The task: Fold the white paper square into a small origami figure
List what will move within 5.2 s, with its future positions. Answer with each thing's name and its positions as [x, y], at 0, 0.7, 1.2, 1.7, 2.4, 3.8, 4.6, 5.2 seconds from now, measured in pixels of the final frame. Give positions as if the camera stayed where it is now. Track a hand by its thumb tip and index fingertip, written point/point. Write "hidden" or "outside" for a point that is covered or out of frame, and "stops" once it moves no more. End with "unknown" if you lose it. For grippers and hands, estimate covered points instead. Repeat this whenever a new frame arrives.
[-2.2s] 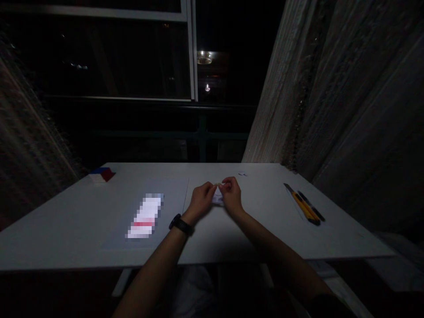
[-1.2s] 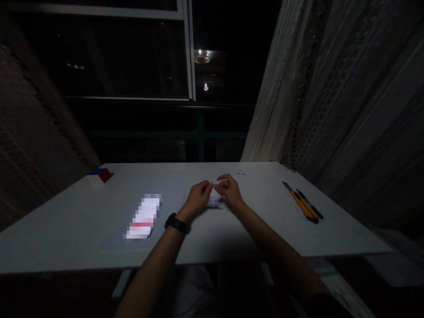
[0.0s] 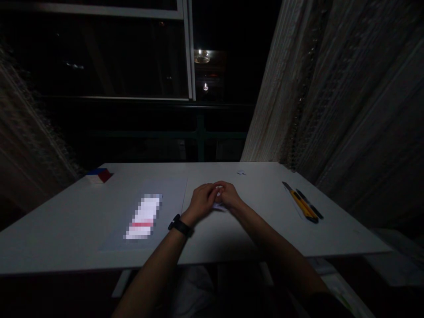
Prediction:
small folded white paper: [218, 198] [212, 188] [215, 188] [217, 189] [218, 184] [222, 184] [215, 190] [210, 193]
left hand: [218, 190]/[218, 193] [207, 179]/[208, 189] [213, 183]/[211, 188] [217, 187]/[215, 193] [214, 186]/[211, 194] [217, 187]/[214, 197] [218, 188]/[215, 189] [210, 184]/[210, 187]
right hand: [214, 198]/[212, 188] [211, 194]/[214, 183] [216, 187]/[218, 181] [217, 184]/[218, 181] [214, 192]/[216, 179] [218, 193]/[218, 178] [213, 204]/[211, 182] [216, 195]/[214, 189]

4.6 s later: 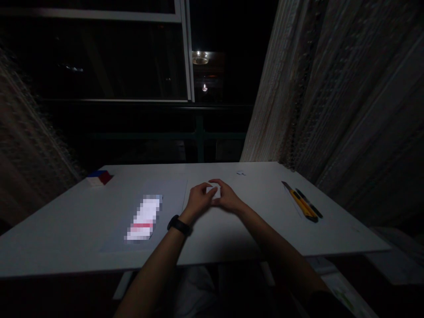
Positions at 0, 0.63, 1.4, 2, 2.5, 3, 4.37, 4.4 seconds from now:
left hand: [216, 188]/[214, 189] [209, 184]/[209, 187] [214, 190]/[214, 189] [214, 192]/[215, 189] [216, 192]/[215, 189] [215, 191]/[214, 183] [213, 188]/[212, 193] [213, 188]/[212, 193]
right hand: [212, 204]/[210, 182] [215, 195]/[213, 189] [214, 190]/[215, 190] [215, 189]/[216, 189] [214, 187]/[218, 188] [213, 185]/[218, 187] [211, 199]/[215, 188] [211, 198]/[215, 188]

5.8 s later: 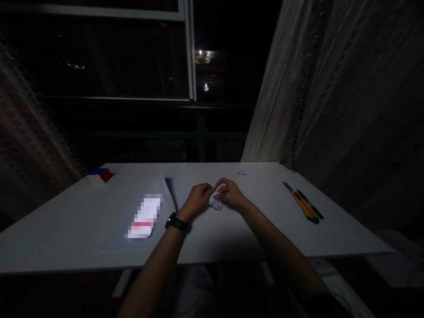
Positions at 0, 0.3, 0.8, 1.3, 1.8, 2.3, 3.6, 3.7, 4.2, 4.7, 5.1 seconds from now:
small folded white paper: [216, 200] [217, 198] [218, 194] [216, 196] [219, 196] [219, 195] [218, 195] [218, 195] [218, 194] [217, 191] [215, 188]
left hand: [214, 189]/[215, 193] [215, 189]/[215, 194] [214, 186]/[215, 192] [215, 188]/[215, 192] [217, 190]/[217, 193] [216, 187]/[217, 189] [213, 187]/[213, 193] [213, 187]/[213, 194] [214, 187]/[213, 194] [211, 184]/[210, 191] [209, 182]/[209, 190]
right hand: [214, 199]/[216, 188] [215, 196]/[217, 188] [216, 193]/[218, 185] [215, 195]/[216, 186] [216, 196]/[216, 186] [215, 193]/[217, 185] [215, 187]/[218, 184] [215, 187]/[217, 184] [216, 185]/[223, 180] [216, 185]/[219, 179] [216, 187]/[219, 179]

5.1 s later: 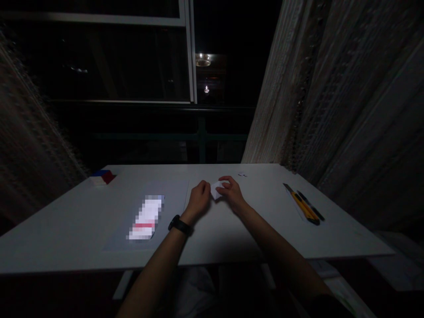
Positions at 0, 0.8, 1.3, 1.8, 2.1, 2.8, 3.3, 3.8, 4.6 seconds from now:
small folded white paper: [216, 190] [215, 193] [212, 189] [215, 193] [215, 193] [217, 199] [215, 198] [213, 192] [209, 185]
left hand: [210, 184]/[210, 192] [212, 185]/[211, 191] [216, 187]/[214, 189] [216, 194]/[215, 195] [215, 194]/[215, 196] [218, 197]/[217, 199] [217, 196]/[216, 199] [220, 194]/[214, 192] [214, 186]/[208, 182]
right hand: [217, 189]/[220, 181] [215, 189]/[215, 184] [217, 186]/[219, 186] [221, 192]/[218, 186] [222, 192]/[220, 186] [218, 193]/[220, 194] [217, 192]/[219, 194] [217, 188]/[220, 190] [216, 184]/[218, 189]

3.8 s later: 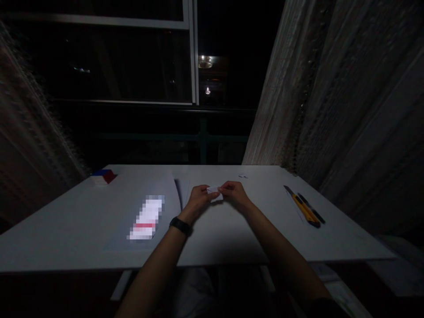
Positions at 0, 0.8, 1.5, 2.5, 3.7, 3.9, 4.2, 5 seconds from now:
small folded white paper: [215, 193] [210, 186] [212, 190] [212, 188] [217, 192] [218, 193] stops
left hand: [221, 195]/[215, 193] [215, 187]/[209, 183] [216, 188]/[210, 184] [207, 186]/[209, 188] [217, 189]/[216, 191] stops
right hand: [219, 189]/[221, 191] [217, 185]/[219, 190] [219, 188]/[217, 185] [215, 197]/[213, 187] [217, 200]/[214, 196] [218, 198]/[214, 195] [218, 199]/[214, 198] [218, 201]/[217, 198]

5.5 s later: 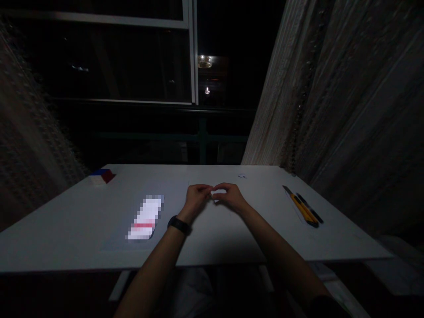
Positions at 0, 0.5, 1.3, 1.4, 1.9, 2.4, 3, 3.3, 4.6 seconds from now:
right hand: [213, 197]/[213, 191] [213, 192]/[215, 187] [213, 193]/[215, 186] [213, 192]/[215, 186] [212, 196]/[215, 181] [212, 196]/[215, 182] [214, 197]/[215, 184] stops

